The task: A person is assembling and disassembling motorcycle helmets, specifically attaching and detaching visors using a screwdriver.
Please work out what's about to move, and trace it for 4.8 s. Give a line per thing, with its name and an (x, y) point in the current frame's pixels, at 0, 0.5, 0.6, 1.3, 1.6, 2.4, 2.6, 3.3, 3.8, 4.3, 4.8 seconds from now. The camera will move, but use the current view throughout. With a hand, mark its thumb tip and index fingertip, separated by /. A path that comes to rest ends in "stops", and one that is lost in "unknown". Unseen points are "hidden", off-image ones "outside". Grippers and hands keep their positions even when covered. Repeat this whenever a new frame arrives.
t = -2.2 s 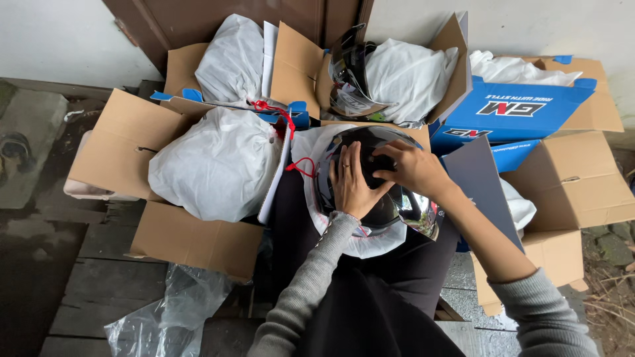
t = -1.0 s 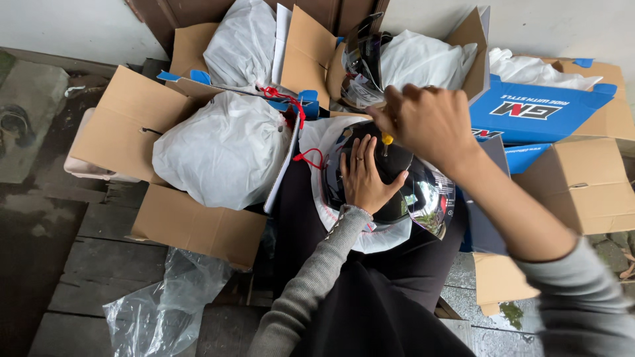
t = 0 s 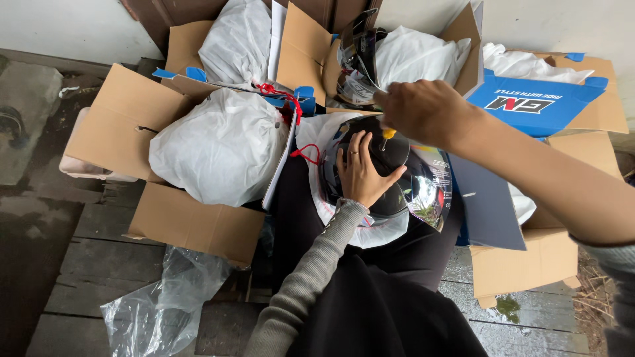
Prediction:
yellow-handled screwdriver: (389, 132) (389, 132) (388, 129) (395, 118) (398, 123) (406, 118) (401, 116) (400, 122) (406, 122) (407, 119) (409, 127)
right hand: (386, 130)/(394, 115) (385, 129)/(385, 120) (386, 128)/(386, 115) (403, 120)/(389, 111) (397, 116)/(411, 109) (396, 100)/(436, 107) (409, 119)/(394, 114) (417, 110)/(419, 98) (411, 114)/(426, 107) (412, 120)/(408, 113) (416, 136)/(403, 130)

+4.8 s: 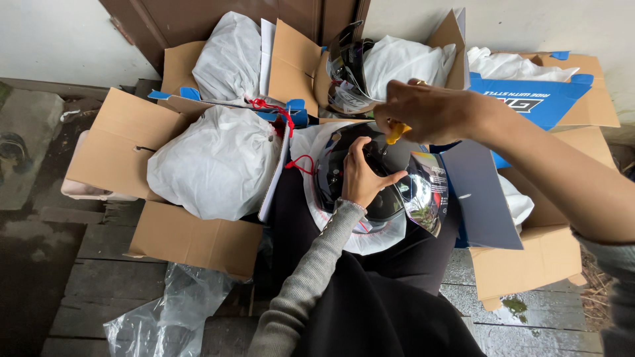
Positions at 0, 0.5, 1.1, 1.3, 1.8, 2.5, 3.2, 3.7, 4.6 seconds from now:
yellow-handled screwdriver: (396, 134) (390, 124) (440, 140) (435, 155) (426, 182) (448, 190) (451, 192) (460, 187) (424, 189)
tinted helmet visor with printed film: (425, 193) (425, 193) (425, 193) (425, 193) (422, 196) (424, 195) (425, 195) (431, 192) (435, 184)
black visor side cover plate: (388, 156) (387, 151) (371, 148) (371, 152) (362, 149) (355, 148) (370, 156) (368, 161) (371, 166)
left hand: (409, 178)/(370, 142) (408, 173)/(369, 138) (390, 169)/(350, 136) (396, 171)/(357, 133) (385, 169)/(339, 134) (363, 153)/(348, 133) (385, 174)/(353, 146) (385, 175)/(352, 147) (388, 182)/(358, 150)
right hand: (403, 142)/(391, 137) (391, 121)/(390, 102) (428, 90)/(408, 92) (378, 158)/(381, 142) (385, 147)/(387, 140) (411, 152)/(413, 149) (410, 157)/(411, 152) (422, 153)/(423, 145) (376, 161)/(377, 153)

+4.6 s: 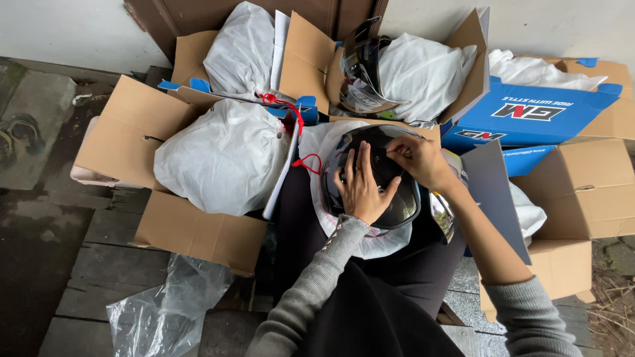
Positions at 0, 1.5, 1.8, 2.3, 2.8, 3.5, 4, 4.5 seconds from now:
yellow-handled screwdriver: (437, 195) (422, 194) (420, 191) (504, 195) (520, 184) (489, 159) (493, 151) (500, 152)
tinted helmet visor with printed film: (447, 198) (447, 198) (447, 198) (454, 189) (456, 186) (447, 185) (435, 181) (432, 180)
black visor side cover plate: (382, 169) (361, 161) (380, 169) (381, 171) (380, 179) (377, 170) stops
left hand: (399, 186)/(370, 151) (350, 157)/(354, 157) (403, 178)/(369, 144) (401, 179)/(358, 146) (399, 196)/(356, 165) (397, 188)/(348, 159) stops
right hand: (388, 163)/(390, 155) (379, 163)/(380, 159) (387, 157)/(383, 154) (463, 159)/(452, 164) (458, 158)/(475, 169) (429, 155)/(449, 163) (403, 159)/(424, 152) (405, 161)/(426, 154)

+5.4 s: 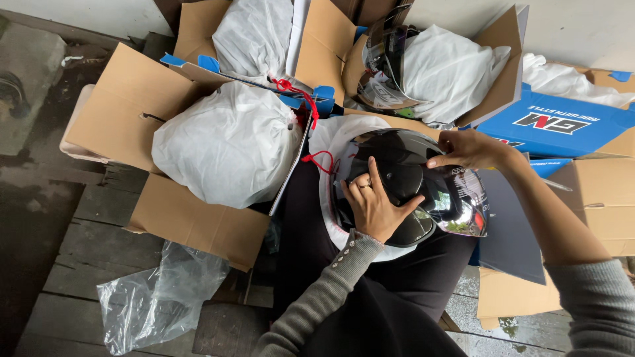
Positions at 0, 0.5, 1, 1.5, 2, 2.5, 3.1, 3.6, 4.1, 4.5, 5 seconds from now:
yellow-handled screwdriver: (536, 178) (543, 188) (529, 188) (451, 167) (436, 162) (423, 158) (398, 141) (448, 161) (473, 214) (471, 201) (465, 186)
tinted helmet visor with printed film: (457, 196) (456, 197) (457, 200) (488, 226) stops
left hand: (425, 206)/(372, 165) (421, 201)/(373, 163) (422, 200)/(377, 162) (425, 195)/(378, 160) (422, 202)/(386, 165) (421, 192)/(377, 158) (421, 196)/(393, 160) (424, 192)/(389, 153) (420, 192)/(392, 152) (417, 193)/(393, 152) (429, 190)/(387, 152)
right hand: (425, 169)/(447, 161) (424, 169)/(449, 162) (428, 172)/(457, 154) (519, 131)/(492, 151) (354, 204)/(363, 207) (445, 112)/(436, 123) (366, 146)/(373, 151) (493, 105)/(475, 115) (400, 180)/(396, 169) (397, 178)/(397, 168) (409, 170)/(411, 163)

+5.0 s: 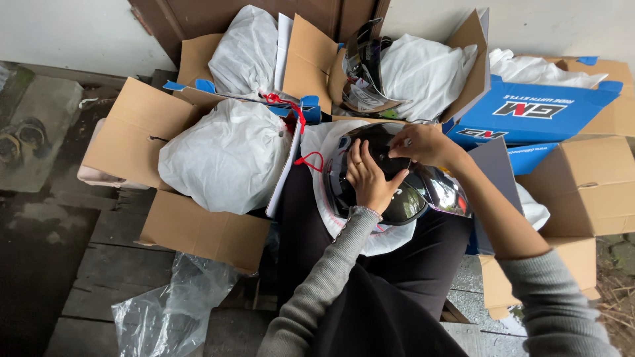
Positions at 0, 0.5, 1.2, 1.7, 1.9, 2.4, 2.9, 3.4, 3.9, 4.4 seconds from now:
yellow-handled screwdriver: (443, 169) (435, 160) (416, 141) (398, 144) (395, 145) (386, 146) (384, 142) (390, 139) (389, 134) (382, 138)
left hand: (410, 176)/(368, 144) (413, 174)/(369, 142) (407, 170)/(371, 142) (407, 171)/(373, 143) (406, 172)/(374, 142) (408, 170)/(373, 143) (407, 170)/(372, 140) (407, 171)/(383, 151) (407, 169)/(373, 145) (407, 169)/(374, 144)
right hand: (390, 159)/(393, 154) (378, 157)/(381, 154) (451, 98)/(442, 118) (415, 105)/(404, 125) (371, 128)/(371, 128) (381, 133)/(399, 133) (385, 152)/(400, 138) (390, 134)/(404, 120) (401, 141)/(400, 127) (390, 145)/(381, 134)

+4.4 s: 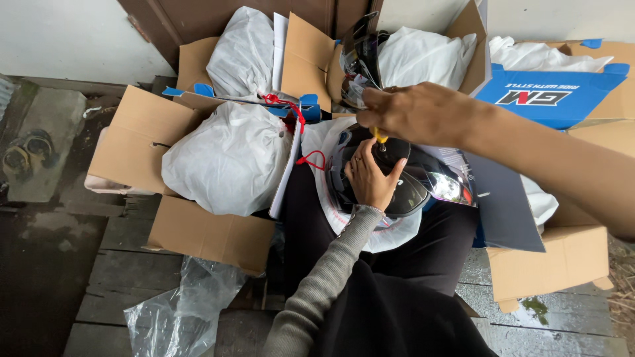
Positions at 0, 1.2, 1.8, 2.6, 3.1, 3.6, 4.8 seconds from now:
right hand: (389, 141)/(380, 130) (385, 137)/(388, 127) (382, 127)/(394, 122) (380, 116)/(395, 119) (381, 128)/(401, 102) (397, 139)/(403, 115) (397, 142)/(397, 124)

